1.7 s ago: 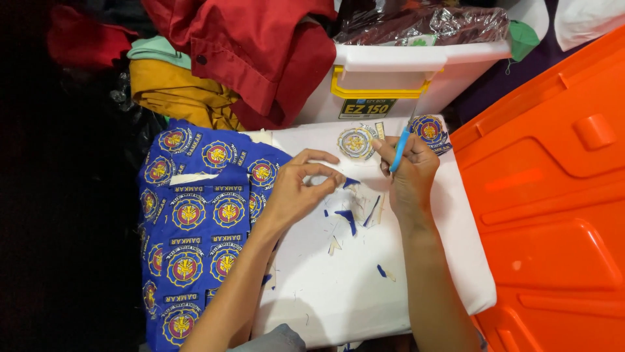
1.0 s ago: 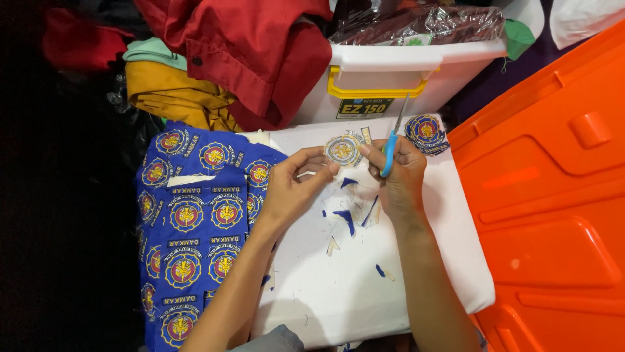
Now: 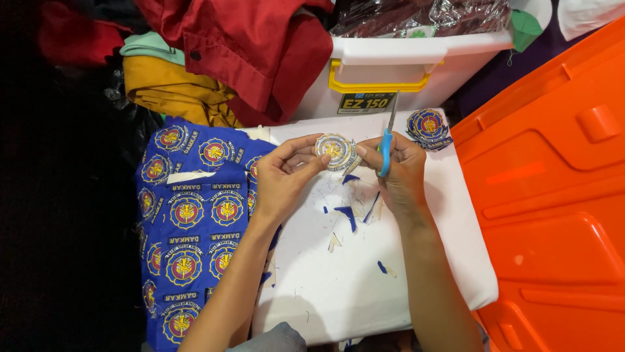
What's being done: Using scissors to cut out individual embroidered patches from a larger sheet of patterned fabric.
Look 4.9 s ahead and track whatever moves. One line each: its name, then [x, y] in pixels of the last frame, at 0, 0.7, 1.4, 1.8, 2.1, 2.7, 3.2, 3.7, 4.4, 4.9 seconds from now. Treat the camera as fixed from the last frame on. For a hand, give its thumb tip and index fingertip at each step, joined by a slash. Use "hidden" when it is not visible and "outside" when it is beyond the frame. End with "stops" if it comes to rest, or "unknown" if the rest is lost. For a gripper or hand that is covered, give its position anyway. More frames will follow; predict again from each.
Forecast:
blue-handled scissors: [387, 139] [381, 138] [357, 149] [369, 147] [369, 147] [371, 143] [369, 142] [352, 159] [335, 176] [335, 177]
cut-out round embroidered DAMKAR patch: [336, 154] [339, 144] [322, 162] [318, 157] [314, 151] [328, 157] [323, 151] [304, 146] [300, 145] [299, 145]
left hand: [329, 159]/[319, 135] [341, 168]/[335, 151] [341, 169]/[337, 157] [335, 162]/[325, 153] [332, 152]/[327, 146] [330, 156]/[331, 155] [339, 155]/[335, 148] [317, 148]/[312, 138] [311, 144]/[306, 135] [310, 147]/[301, 149]
right hand: [352, 147]/[374, 155] [354, 146]/[377, 159] [337, 168]/[341, 163] [341, 163]/[349, 165] [340, 164]/[359, 167] [343, 157]/[356, 161] [340, 156]/[356, 162] [331, 184]/[350, 185] [319, 204]/[336, 199] [318, 205]/[336, 198]

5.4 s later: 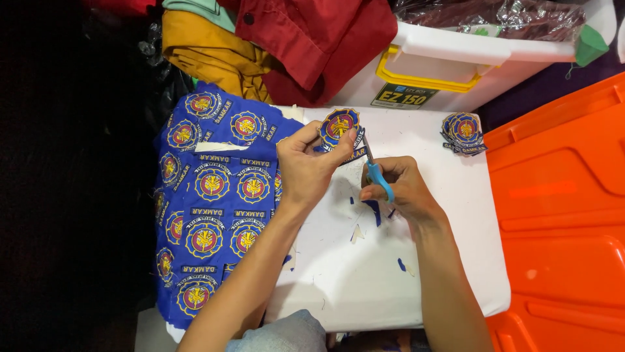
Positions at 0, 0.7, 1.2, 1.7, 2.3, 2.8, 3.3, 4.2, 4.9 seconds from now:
cut-out round embroidered DAMKAR patch: [342, 133] [340, 132] [339, 133] [337, 135] [335, 133] [338, 136] [340, 137] [354, 121] [369, 117]
left hand: [353, 135]/[343, 137] [351, 134]/[343, 136] [354, 133]/[347, 134] [351, 135]/[345, 136] [350, 134]/[343, 130] [351, 140]/[344, 127] [356, 141]/[345, 129] [350, 136]/[349, 124] [353, 135]/[346, 119]
right hand: [351, 194]/[374, 193] [357, 191]/[371, 191] [354, 196]/[377, 196] [362, 184]/[382, 192] [372, 190]/[383, 203] [374, 187]/[376, 203] [370, 186]/[377, 203] [372, 210]/[393, 204] [366, 209]/[388, 204]

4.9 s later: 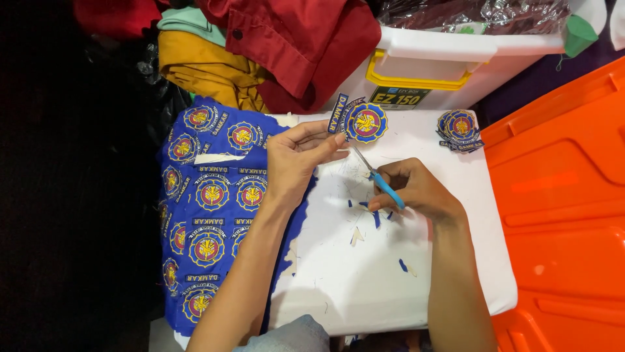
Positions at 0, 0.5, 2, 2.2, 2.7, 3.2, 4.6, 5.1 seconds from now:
blue-handled scissors: [376, 176] [372, 172] [365, 162] [365, 162] [365, 163] [365, 162] [358, 172] [369, 163]
cut-out round embroidered DAMKAR patch: [360, 120] [362, 115] [356, 109] [356, 110] [357, 110] [356, 109] [337, 108] [319, 120]
left hand: [345, 139]/[339, 123] [346, 138]/[337, 121] [339, 130]/[330, 115] [341, 131]/[331, 116] [341, 132]/[331, 116] [339, 130]/[330, 116] [324, 127]/[327, 115] [335, 129]/[331, 121]
right hand: [363, 211]/[386, 205] [357, 203]/[377, 200] [348, 175]/[383, 181] [349, 173]/[384, 181] [349, 175]/[384, 181] [349, 176]/[384, 182] [342, 194]/[367, 193] [348, 189]/[371, 192]

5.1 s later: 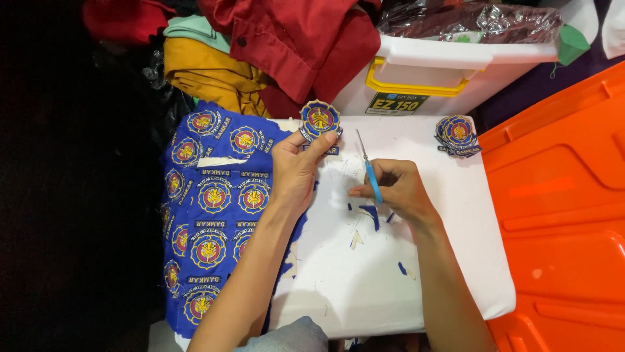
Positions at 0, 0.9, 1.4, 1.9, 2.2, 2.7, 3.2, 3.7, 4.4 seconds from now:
cut-out round embroidered DAMKAR patch: [319, 124] [330, 136] stops
left hand: [336, 133]/[332, 125] [350, 140]/[342, 130] [351, 139]/[342, 131] [350, 139]/[341, 131] [349, 139]/[340, 130] [346, 141]/[339, 132] [349, 140]/[343, 134] stops
right hand: [348, 192]/[370, 195] [344, 197]/[360, 199] [341, 195]/[357, 200] [340, 195]/[358, 200] [340, 194]/[360, 201] [343, 191]/[365, 199] [344, 194]/[356, 197] stops

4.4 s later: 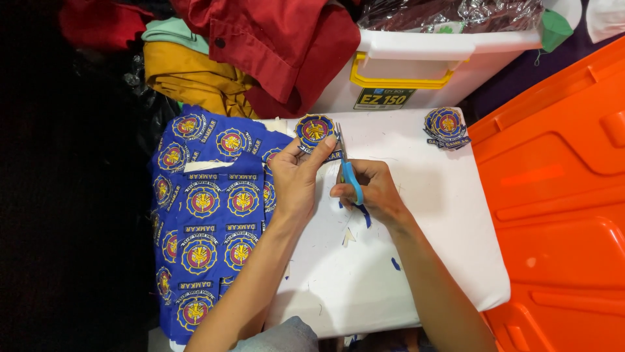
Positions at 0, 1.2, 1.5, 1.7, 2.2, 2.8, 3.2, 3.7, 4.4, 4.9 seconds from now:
blue-handled scissors: [347, 166] [363, 172] [362, 175] [362, 176] [361, 177] [361, 177] [364, 173] [403, 141] [397, 145] [383, 146]
cut-out round embroidered DAMKAR patch: [316, 135] [318, 131] [326, 123] [327, 124] [326, 125] [326, 125] [322, 120] [336, 131] [355, 140] [346, 154]
left hand: [335, 139]/[330, 134] [333, 141]/[327, 136] [333, 140]/[327, 135] [334, 143]/[329, 133] [335, 142]/[329, 135] [332, 144]/[326, 136] [331, 139]/[325, 129] [343, 151]/[337, 139] [349, 149]/[348, 143] [348, 152]/[345, 147]
right hand: [330, 190]/[344, 194] [349, 202]/[373, 203] [350, 208]/[372, 206] [351, 209]/[372, 207] [349, 209]/[372, 208] [349, 207]/[373, 208] [352, 207]/[375, 207] [372, 149]/[375, 157] [367, 153]/[381, 158] [355, 155]/[366, 161]

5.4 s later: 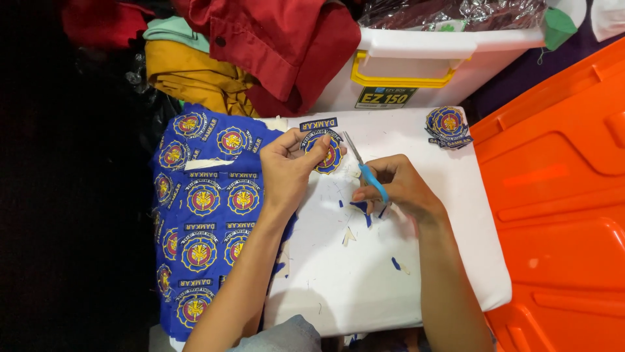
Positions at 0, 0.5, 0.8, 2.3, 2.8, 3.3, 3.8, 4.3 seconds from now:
blue-handled scissors: [364, 169] [357, 171] [353, 171] stops
cut-out round embroidered DAMKAR patch: [321, 147] [315, 140] stops
left hand: [336, 136]/[332, 135] [337, 137]/[325, 133] [336, 138]/[323, 133] stops
right hand: [349, 197]/[370, 201] [340, 199]/[362, 201] [337, 199]/[357, 201] stops

